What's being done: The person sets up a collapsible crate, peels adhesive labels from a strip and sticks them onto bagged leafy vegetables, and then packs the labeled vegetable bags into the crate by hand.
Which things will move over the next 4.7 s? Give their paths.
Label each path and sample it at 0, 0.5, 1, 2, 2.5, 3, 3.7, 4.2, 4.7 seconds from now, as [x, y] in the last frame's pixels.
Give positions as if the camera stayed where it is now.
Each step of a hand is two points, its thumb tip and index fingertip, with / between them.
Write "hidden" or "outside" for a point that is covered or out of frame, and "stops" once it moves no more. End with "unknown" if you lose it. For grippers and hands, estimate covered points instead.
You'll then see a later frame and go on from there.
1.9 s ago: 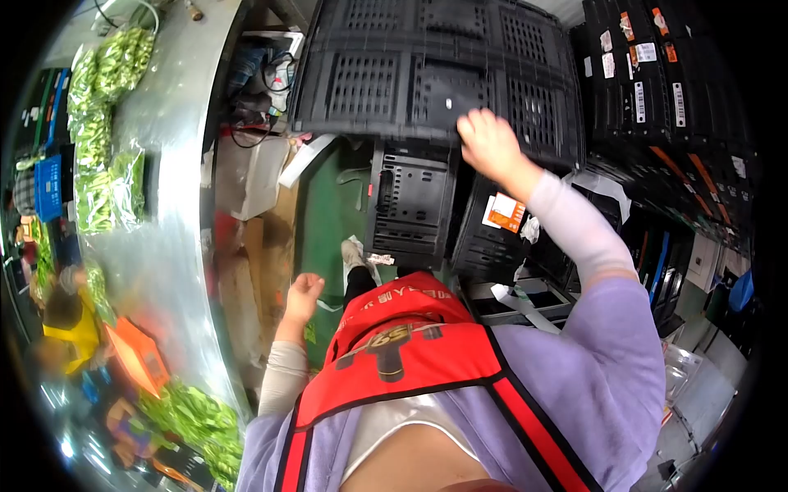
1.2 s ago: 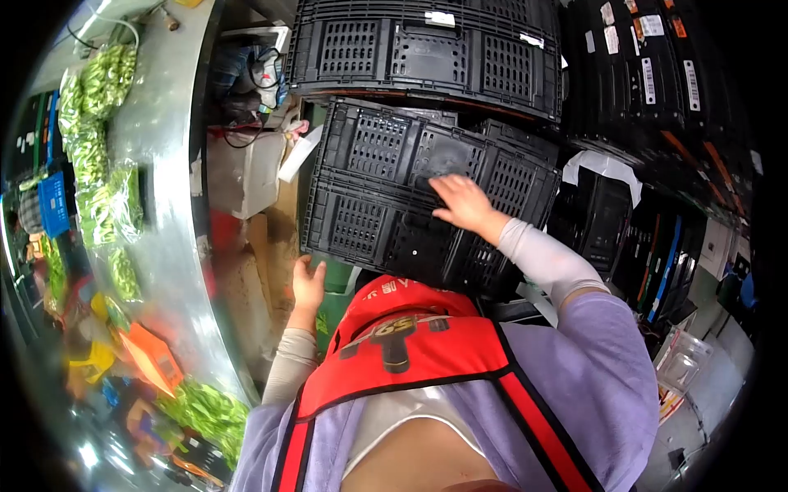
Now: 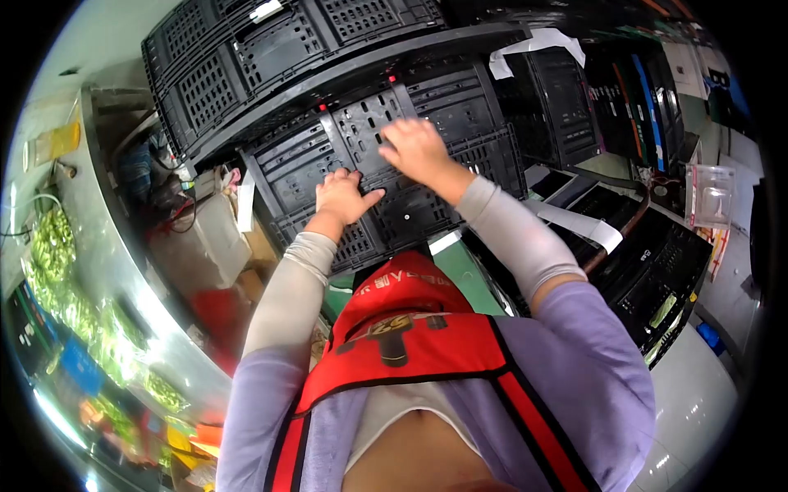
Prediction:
black collapsible crate: [382, 154] [393, 198] [399, 190] [408, 164] [406, 161] [423, 156] [414, 152] [390, 158] [414, 160]
left hand: [380, 195]/[355, 178] [398, 258]/[387, 257] [380, 222]/[388, 192] [313, 96]/[339, 63] [325, 101]/[337, 65] [343, 118]/[355, 86] [416, 224]/[403, 203] [263, 231]/[262, 218] [291, 239]/[283, 222]
right hand: [384, 152]/[388, 138] [437, 289]/[450, 281] [416, 209]/[416, 205] [443, 185]/[443, 181] [437, 153]/[449, 125] [563, 127]/[577, 120] [560, 124]/[571, 121] [546, 104]/[561, 103] [590, 224]/[602, 215]

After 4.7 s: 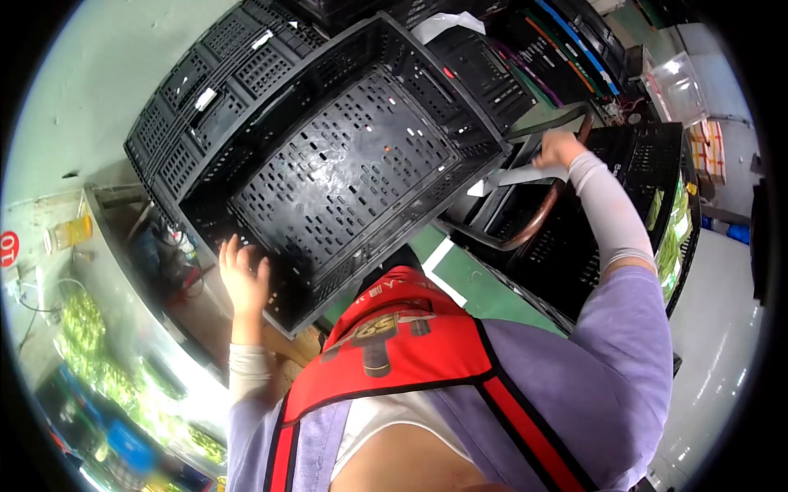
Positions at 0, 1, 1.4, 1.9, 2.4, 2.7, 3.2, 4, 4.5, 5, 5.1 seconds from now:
black collapsible crate: [339, 172] [285, 219] [285, 219] [285, 219] hidden hidden hidden hidden hidden hidden hidden
strip of green and white labels: [523, 176] [279, 420] [295, 464] [370, 491] outside outside [306, 486] [295, 470] [323, 475] [335, 472] [334, 472]
bag of leafy greens: hidden hidden hidden hidden [77, 349] [77, 349] [101, 359] [257, 471] [296, 467] [303, 477] [303, 477]
bag of leafy greens: hidden [158, 389] [158, 389] [158, 389] [158, 389] [158, 389] [158, 389] [158, 389] [162, 359] [183, 431] [203, 450]
left hand: [261, 262]/[251, 250] [283, 416]/[276, 410] outside outside outside outside [317, 473]/[317, 470] [294, 456]/[293, 447] [328, 467]/[328, 460] [337, 466]/[339, 461] [336, 466]/[338, 461]
right hand: [538, 165]/[549, 151] [317, 371]/[292, 361] [229, 366]/[231, 365] [213, 437]/[209, 431] [78, 318]/[82, 316] [53, 303]/[54, 289] [85, 353]/[87, 347] [246, 463]/[245, 460] [142, 363]/[145, 349] [171, 443]/[174, 439] [184, 459]/[186, 455]

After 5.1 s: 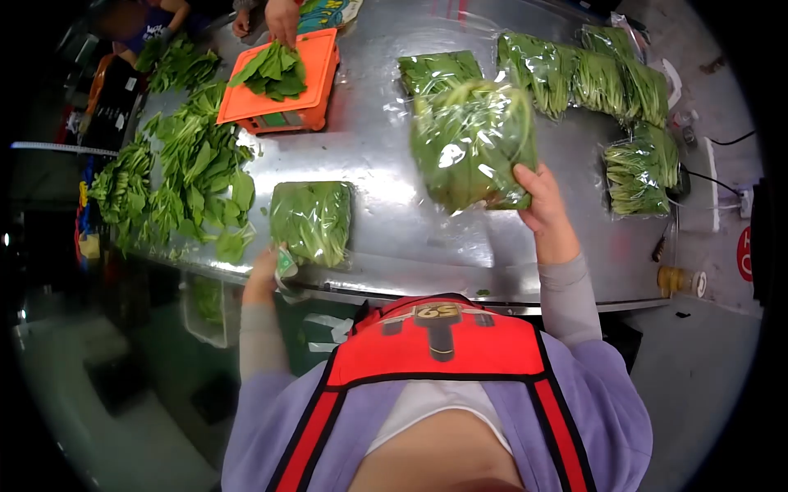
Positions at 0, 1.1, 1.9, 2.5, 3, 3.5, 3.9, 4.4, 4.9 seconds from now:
strip of green and white labels: [287, 264] [338, 289] [292, 277] [269, 271] [258, 272] [385, 294] [386, 291] [380, 283] [405, 282]
bag of leafy greens: [310, 223] [310, 223] [310, 223] [286, 232] stops
bag of leafy greens: [473, 145] [424, 239] [381, 212] [376, 224] stops
bag of leafy greens: [440, 70] [440, 70] [440, 70] [440, 70] [440, 70] [435, 82] [351, 141] [354, 148] [354, 148]
bag of leafy greens: [537, 70] [537, 70] [537, 70] [537, 70] [537, 70] [537, 70] [537, 70] [527, 75] [446, 127]
left hand: [282, 243]/[285, 240] [374, 250]/[371, 200] [287, 245]/[271, 233] [260, 246]/[260, 243] [246, 240]/[237, 233] [400, 257]/[399, 233] [396, 257]/[395, 239] [391, 246]/[393, 224] [418, 249]/[417, 231]
right hand: [522, 164]/[511, 145] [456, 247]/[443, 226] [445, 204]/[447, 198] [402, 230]/[402, 217] [463, 154]/[462, 160] [457, 81]/[459, 88] [379, 159]/[368, 158] [546, 92]/[561, 95] [472, 141]/[477, 136]

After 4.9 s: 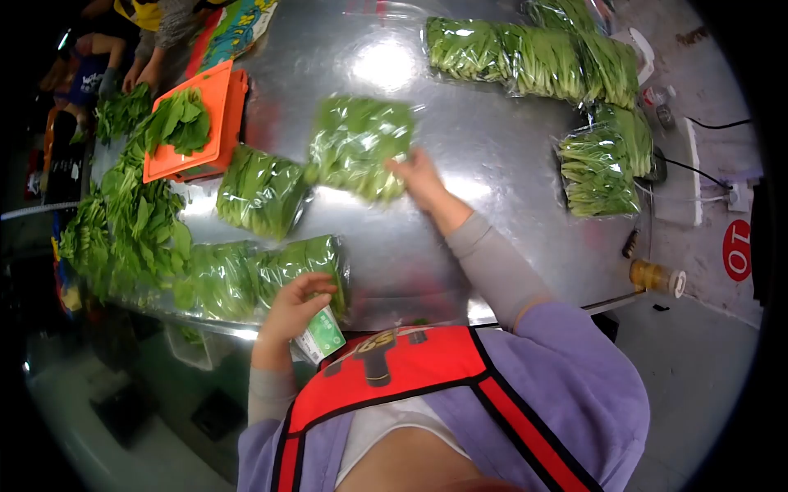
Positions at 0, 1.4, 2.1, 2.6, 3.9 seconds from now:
strip of green and white labels: [320, 335] [331, 356] [351, 304] [343, 315] [362, 322]
bag of leafy greens: [359, 148] [349, 165] stops
bag of leafy greens: [628, 138] [623, 144] [567, 222] [489, 282] [489, 282]
bag of leafy greens: [609, 69] [609, 69] [609, 69] [609, 69] [600, 111]
left hand: [329, 301]/[329, 279] [336, 325]/[335, 301] [365, 269]/[346, 268] [357, 277]/[336, 269] [381, 279]/[381, 266]
right hand: [389, 160]/[399, 149] [626, 171]/[617, 172] [563, 249]/[552, 239] [600, 182]/[592, 185] [603, 128]/[601, 133]

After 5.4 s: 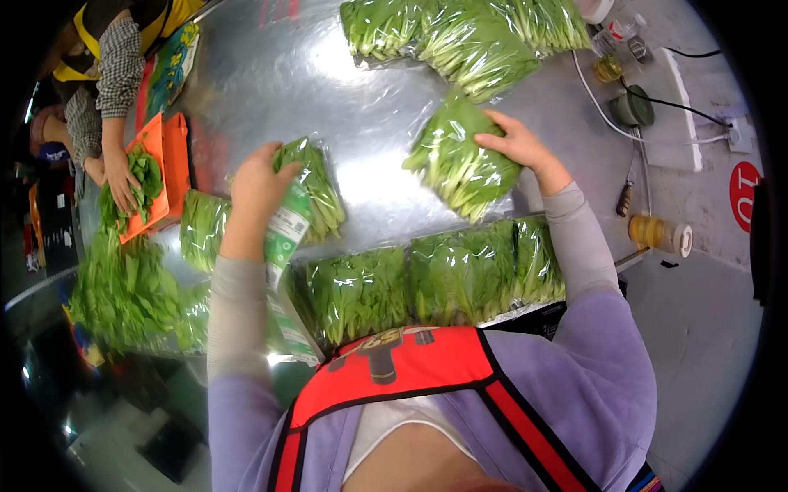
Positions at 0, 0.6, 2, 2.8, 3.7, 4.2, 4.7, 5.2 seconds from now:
strip of green and white labels: [286, 246] [335, 295] [331, 302] [335, 305] [341, 306] [335, 317] stops
bag of leafy greens: [305, 187] [281, 191] stops
bag of leafy greens: [462, 156] [392, 184] stops
bag of leafy greens: [552, 25] [552, 25] [558, 24] [513, 130] stops
bag of leafy greens: hidden hidden [482, 29] [482, 29] [641, 247] [628, 230] stops
bag of leafy greens: hidden hidden hidden [548, 38] [548, 38] [548, 38] [535, 25] [480, 68]
left hand: [295, 166]/[277, 148] [360, 230]/[343, 204] [330, 247]/[328, 247] [336, 250]/[335, 248] [354, 251]/[352, 248] [339, 264]/[338, 261] [324, 266]/[324, 261] [331, 265]/[331, 260]
right hand: [476, 139]/[474, 116] [535, 62]/[549, 73] [568, 17]/[564, 19] [522, 45]/[515, 53] [672, 266]/[662, 250] [610, 147]/[613, 140] [530, 52]/[530, 56] [450, 34]/[456, 34]

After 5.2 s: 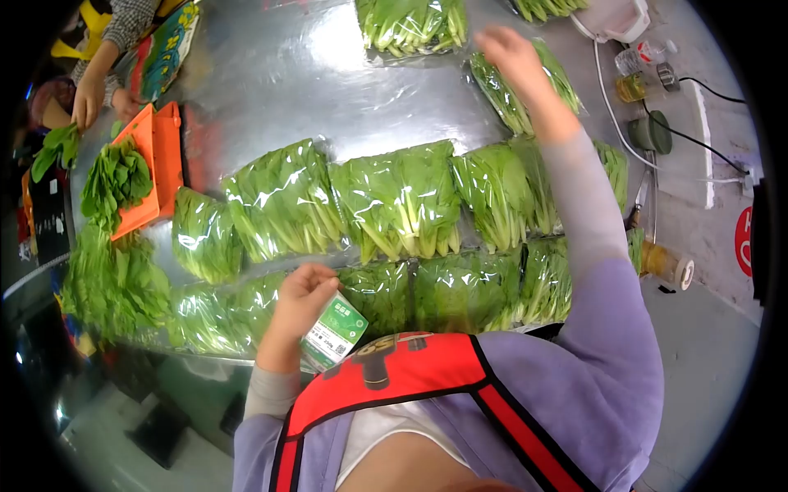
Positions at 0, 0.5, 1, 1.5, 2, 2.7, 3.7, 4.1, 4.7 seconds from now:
strip of green and white labels: [334, 332] [325, 336] [330, 326] [348, 254] [358, 243] [298, 272] [295, 285] [301, 277] hidden
bag of leafy greens: [523, 86] [523, 86] [523, 86] [523, 86] [523, 86] [523, 86] [516, 87] [502, 89] [502, 89]
bag of leafy greens: [411, 25] [404, 81] [395, 130] [398, 119] [400, 105] stops
bag of leafy greens: [548, 9] [548, 9] [552, 10] [538, 8] outside [287, 114] stops
left hand: [333, 283]/[332, 277] [321, 288]/[320, 284] [328, 277]/[327, 269] [368, 149]/[352, 139] [368, 131]/[348, 115] [278, 184]/[264, 169] [263, 219]/[257, 193] [273, 219]/[267, 193] unknown
right hand: [480, 39]/[485, 39] [437, 63]/[464, 52] [568, 14]/[564, 20] [564, 7]/[559, 6] outside outside [537, 69]/[545, 66] [541, 17]/[538, 25] unknown

